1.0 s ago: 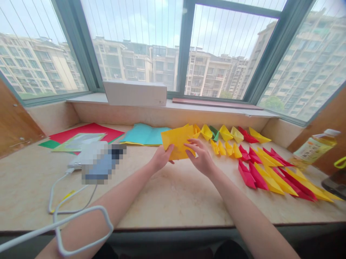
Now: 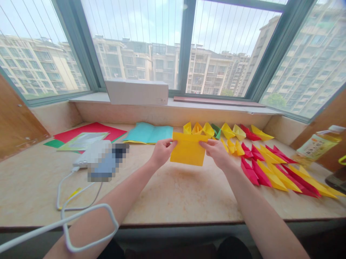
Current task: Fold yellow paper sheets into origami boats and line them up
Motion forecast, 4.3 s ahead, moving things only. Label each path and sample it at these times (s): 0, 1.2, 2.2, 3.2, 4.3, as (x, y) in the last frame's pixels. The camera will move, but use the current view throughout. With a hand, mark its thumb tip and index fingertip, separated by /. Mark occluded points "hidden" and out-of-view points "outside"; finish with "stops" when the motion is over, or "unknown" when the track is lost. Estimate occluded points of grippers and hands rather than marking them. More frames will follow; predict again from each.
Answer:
yellow paper sheet: (188, 149) (188, 133) (187, 143) (187, 147) (187, 147)
left hand: (179, 141)/(179, 145) (182, 144)/(174, 132) (179, 144)/(180, 144) (178, 141)/(176, 145) (179, 141)/(178, 146)
right hand: (200, 142)/(198, 145) (200, 141)/(204, 129) (199, 145)/(194, 140) (203, 146)/(194, 146) (196, 141)/(197, 139)

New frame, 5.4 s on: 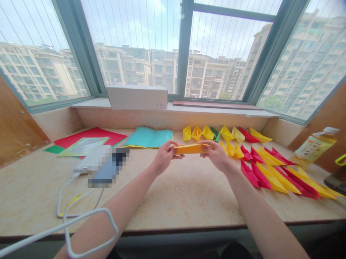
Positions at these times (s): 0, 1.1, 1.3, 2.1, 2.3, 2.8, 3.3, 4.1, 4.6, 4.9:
yellow paper sheet: (190, 149) (190, 152) (191, 152) (195, 153) (194, 149) (184, 144) (181, 141) (184, 158) (186, 163) (188, 166)
left hand: (180, 148)/(178, 147) (193, 160)/(191, 164) (193, 161)/(191, 164) (193, 162)/(191, 168) (190, 156)/(187, 161) (172, 139)/(174, 148) (179, 145)/(180, 148) (189, 157)/(187, 163) (190, 160)/(191, 161) (192, 164)/(193, 163)
right hand: (201, 147)/(198, 144) (195, 148)/(189, 152) (197, 147)/(189, 149) (206, 140)/(195, 144) (209, 138)/(199, 140) (197, 145)/(197, 148) (195, 146)/(194, 150) (189, 153)/(186, 150) (189, 154)/(188, 151) (189, 155)/(188, 152)

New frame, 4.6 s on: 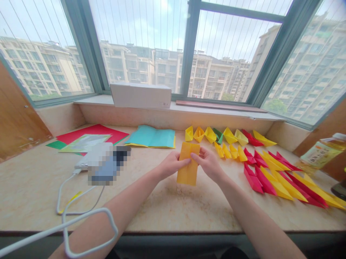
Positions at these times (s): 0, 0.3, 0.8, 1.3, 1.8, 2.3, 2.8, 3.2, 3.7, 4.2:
yellow paper sheet: (188, 164) (190, 167) (188, 162) (187, 164) (187, 162) (184, 153) (190, 150) (189, 149) (189, 154) (190, 152)
left hand: (193, 161)/(194, 162) (195, 165)/(195, 165) (192, 158)/(194, 158) (185, 148)/(191, 155) (189, 152)/(191, 152) (183, 147)/(183, 145) (189, 152)/(192, 148) (189, 151)/(189, 148) (191, 153)/(189, 151) (189, 150)/(189, 151)
right hand: (191, 155)/(190, 151) (191, 155)/(190, 153) (194, 152)/(193, 149) (197, 157)/(189, 155) (193, 152)/(191, 145) (191, 163)/(183, 157) (192, 154)/(189, 156) (192, 154)/(197, 150) (193, 152)/(192, 151) (195, 152)/(191, 151)

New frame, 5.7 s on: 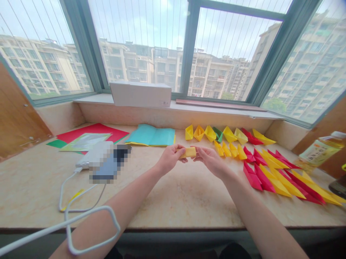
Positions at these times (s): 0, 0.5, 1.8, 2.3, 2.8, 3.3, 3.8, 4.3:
left hand: (188, 148)/(186, 151) (191, 150)/(192, 152) (194, 158)/(194, 167) (188, 148)/(190, 165) (188, 148)/(189, 165) (192, 157)/(191, 144) (187, 148)/(188, 144) (189, 153)/(188, 143)
right hand: (197, 149)/(190, 148) (196, 149)/(193, 153) (197, 154)/(199, 171) (196, 151)/(196, 167) (196, 151)/(196, 170) (198, 147)/(197, 164) (194, 152)/(188, 149) (196, 149)/(194, 146)

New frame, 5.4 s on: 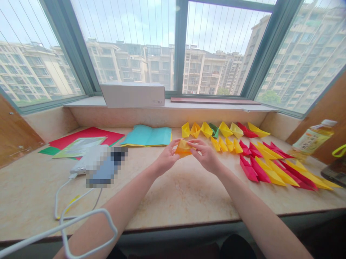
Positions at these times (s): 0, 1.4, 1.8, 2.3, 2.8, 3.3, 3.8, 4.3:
yellow paper sheet: (183, 148) (178, 142) (180, 144) (179, 150) (185, 153) (186, 153) (187, 152) (184, 165)
left hand: (184, 156)/(185, 142) (183, 151)/(184, 145) (183, 148)/(184, 144) (182, 147)/(180, 143) (186, 150)/(188, 150) (189, 153)/(190, 153) (183, 146)/(180, 135) (187, 161)/(189, 159)
right hand: (191, 150)/(186, 144) (187, 157)/(183, 148) (191, 151)/(185, 147) (190, 153)/(185, 147) (192, 147)/(189, 147) (192, 146)/(190, 146) (193, 146)/(192, 147) (187, 156)/(186, 154)

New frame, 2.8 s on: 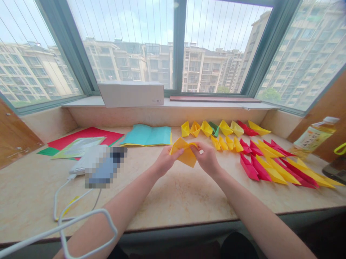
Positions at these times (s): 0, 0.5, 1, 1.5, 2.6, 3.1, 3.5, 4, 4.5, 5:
yellow paper sheet: (185, 153) (186, 153) (187, 151) (184, 164) (181, 157) (185, 159) (183, 153) stops
left hand: (186, 149)/(188, 149) (189, 152)/(190, 152) (183, 145)/(180, 135) (187, 160)/(189, 158) (182, 147)/(182, 154) (186, 149)/(183, 152) (184, 148)/(183, 148) (186, 151)/(187, 153) (185, 148)/(187, 152) (186, 148)/(187, 153)
right hand: (192, 146)/(189, 146) (191, 145)/(190, 145) (192, 146)/(192, 146) (187, 155)/(185, 153) (188, 152)/(186, 140) (189, 148)/(191, 136) (192, 147)/(189, 139) stops

